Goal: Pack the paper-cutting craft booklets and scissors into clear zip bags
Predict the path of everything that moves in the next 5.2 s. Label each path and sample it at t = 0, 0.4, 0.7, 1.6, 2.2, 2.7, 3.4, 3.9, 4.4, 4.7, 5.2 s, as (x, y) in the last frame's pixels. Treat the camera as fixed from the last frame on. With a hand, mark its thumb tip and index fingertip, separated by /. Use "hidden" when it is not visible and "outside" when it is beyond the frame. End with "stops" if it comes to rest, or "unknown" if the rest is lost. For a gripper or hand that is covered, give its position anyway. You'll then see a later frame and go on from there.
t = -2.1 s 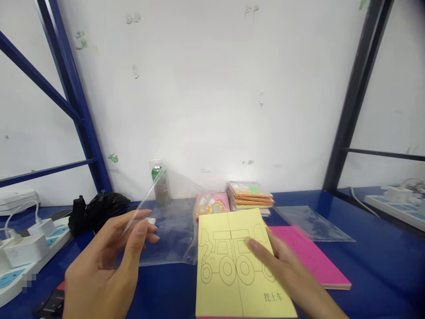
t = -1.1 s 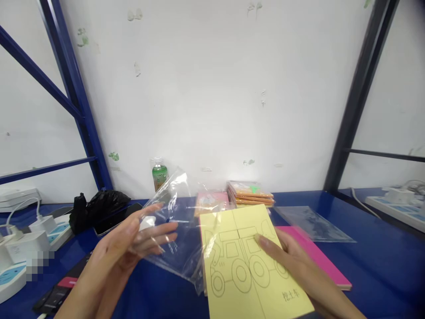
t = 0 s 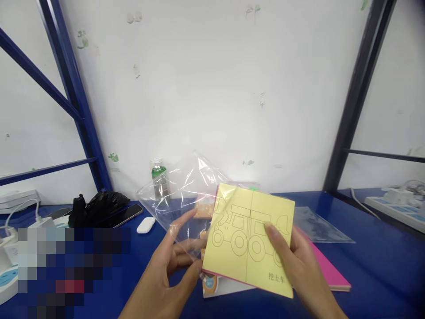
yellow craft paper stack with excavator drawing: (249, 239) (248, 238) (249, 238) (252, 237) (252, 237) (253, 244) (238, 234) (297, 215) (284, 218) (269, 232) (263, 243)
clear zip bag: (188, 202) (188, 201) (190, 200) (188, 200) (197, 208) (204, 215) (190, 207) (179, 222) (176, 215) stops
orange and white rabbit cover card: (222, 285) (222, 285) (222, 285) (222, 285) (222, 285) (222, 285) (222, 285) (222, 285) (227, 257) (209, 241) (198, 232)
left hand: (208, 247)/(192, 212) (208, 247)/(190, 211) (206, 249)/(190, 213) (214, 249)/(193, 214) (224, 255)/(207, 221) (232, 259)/(219, 240) (222, 243)/(213, 226) (168, 221)/(149, 220) (208, 265)/(204, 242) (182, 235)/(184, 228) (163, 227)/(164, 220)
right hand: (262, 224)/(255, 214) (262, 226)/(256, 219) (266, 222)/(257, 213) (268, 225)/(263, 211) (269, 224)/(263, 214) (279, 234)/(269, 224) (263, 230)/(260, 215) (308, 205)/(306, 196) (297, 206)/(293, 196) (279, 212)/(273, 203) (272, 219)/(262, 211)

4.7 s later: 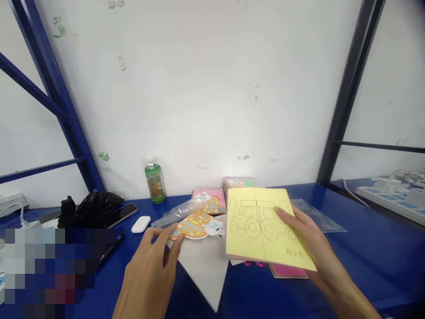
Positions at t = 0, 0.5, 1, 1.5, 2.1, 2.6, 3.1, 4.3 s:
yellow craft paper stack with excavator drawing: (264, 226) (258, 238) (251, 242) (255, 247) (256, 296) (244, 256) (231, 259) (194, 272)
orange and white rabbit cover card: (201, 239) (183, 234) (215, 207) (211, 222) (218, 250) (235, 210) (226, 217) (203, 244)
left hand: (176, 233)/(178, 226) (154, 228)/(157, 219) (213, 240)/(210, 236) (193, 230)/(192, 215) (185, 225)/(191, 217) (201, 227)/(217, 224) (208, 236)/(203, 223) (179, 264)/(171, 241)
right hand: (274, 206)/(268, 197) (266, 214)/(257, 206) (263, 219)/(255, 207) (262, 218)/(250, 209) (260, 270)/(233, 233) (256, 222)/(252, 205) (245, 227)/(251, 209) (229, 239)/(222, 247)

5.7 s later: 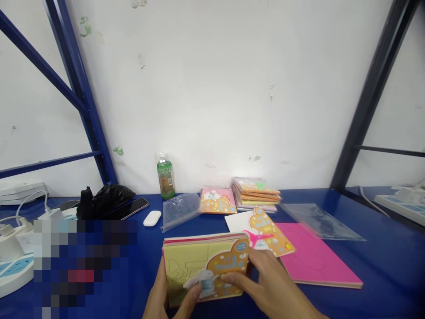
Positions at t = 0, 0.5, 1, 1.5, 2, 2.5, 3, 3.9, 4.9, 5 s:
yellow craft paper stack with excavator drawing: (205, 268) (204, 277) (144, 245) (70, 205) (82, 210) (156, 221) (188, 229) (193, 240) (221, 281) (223, 278)
clear zip bag: (181, 211) (181, 211) (181, 211) (177, 218) (167, 279) (217, 224) (270, 239) (275, 239) (269, 284) (267, 281)
orange and white rabbit cover card: (222, 269) (227, 277) (174, 236) (120, 195) (127, 200) (176, 220) (204, 233) (210, 243) (223, 274) (224, 273)
right hand: (225, 273)/(222, 263) (240, 271)/(231, 240) (237, 230)/(225, 212) (191, 235)/(197, 232) (168, 251)/(189, 227) (217, 205)/(215, 207) (281, 224)/(267, 223) (299, 223)/(290, 220) (251, 286)/(235, 263) (249, 291)/(232, 267)

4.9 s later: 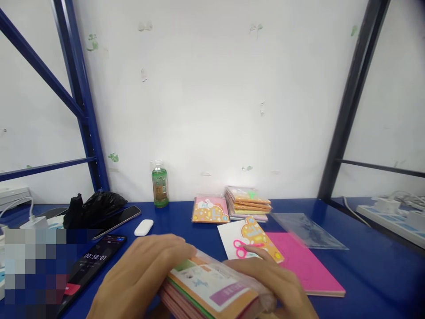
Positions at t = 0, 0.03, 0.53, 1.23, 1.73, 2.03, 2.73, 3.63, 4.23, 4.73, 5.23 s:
yellow craft paper stack with excavator drawing: (211, 288) (213, 285) (238, 245) (202, 273) (202, 274) (203, 273) (201, 275) (198, 276) stops
clear zip bag: (256, 291) (254, 288) (236, 262) (202, 271) (203, 272) (203, 272) (201, 273) (197, 276) stops
orange and white rabbit cover card: (212, 282) (214, 280) (224, 262) (197, 288) (199, 288) (199, 288) (197, 290) (195, 293) stops
small pink scissors: (246, 248) (246, 248) (246, 248) (246, 248) (246, 248) (247, 248) (247, 253) (215, 248) (200, 295) stops
left hand: (182, 267)/(191, 253) (182, 267)/(191, 253) (215, 252)/(212, 233) (194, 241)/(190, 242) (196, 236)/(192, 244) (196, 236)/(193, 243) (193, 242)/(191, 241) (194, 247)/(192, 238) (194, 259)/(194, 245) (178, 252)/(172, 264) (179, 255)/(164, 271)
right hand: (240, 295)/(225, 271) (237, 299)/(222, 275) (250, 256)/(239, 242) (260, 256)/(264, 271) (258, 264)/(255, 261) (249, 249)/(246, 242) (248, 257)/(253, 257) (224, 248)/(219, 249) (232, 257)/(227, 250) (233, 246)/(231, 253) (246, 248)/(232, 252)

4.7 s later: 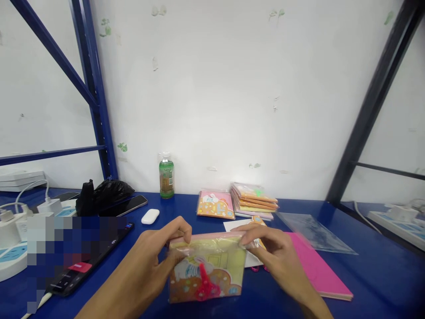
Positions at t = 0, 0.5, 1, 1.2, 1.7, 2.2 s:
left hand: (188, 240)/(182, 251) (189, 243)/(174, 257) (196, 245)/(177, 257) (197, 249)/(201, 233) (199, 252)/(199, 255) (197, 251)/(200, 257)
right hand: (243, 239)/(240, 247) (256, 243)/(241, 245) (241, 238)/(251, 236) (238, 240)/(236, 242) (240, 241)/(239, 249) (236, 243)/(233, 240)

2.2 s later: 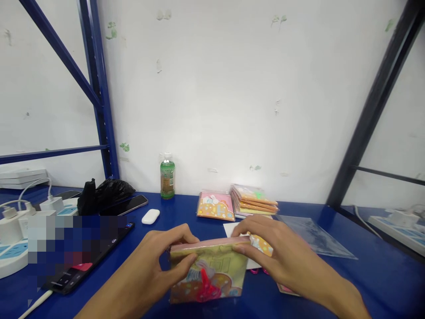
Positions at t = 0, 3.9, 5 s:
yellow craft paper stack with excavator drawing: (208, 269) (221, 202) (221, 202)
clear zip bag: (208, 269) (221, 202) (221, 202)
orange and white rabbit cover card: (202, 285) (219, 207) (219, 207)
small pink scissors: (207, 286) (219, 205) (219, 205)
pink craft paper stack with girl drawing: (289, 287) (286, 300) (248, 262)
clear zip bag: (316, 236) (316, 236) (325, 236)
right hand: (235, 245)/(232, 242) (287, 276)/(265, 275) (323, 230)/(307, 225)

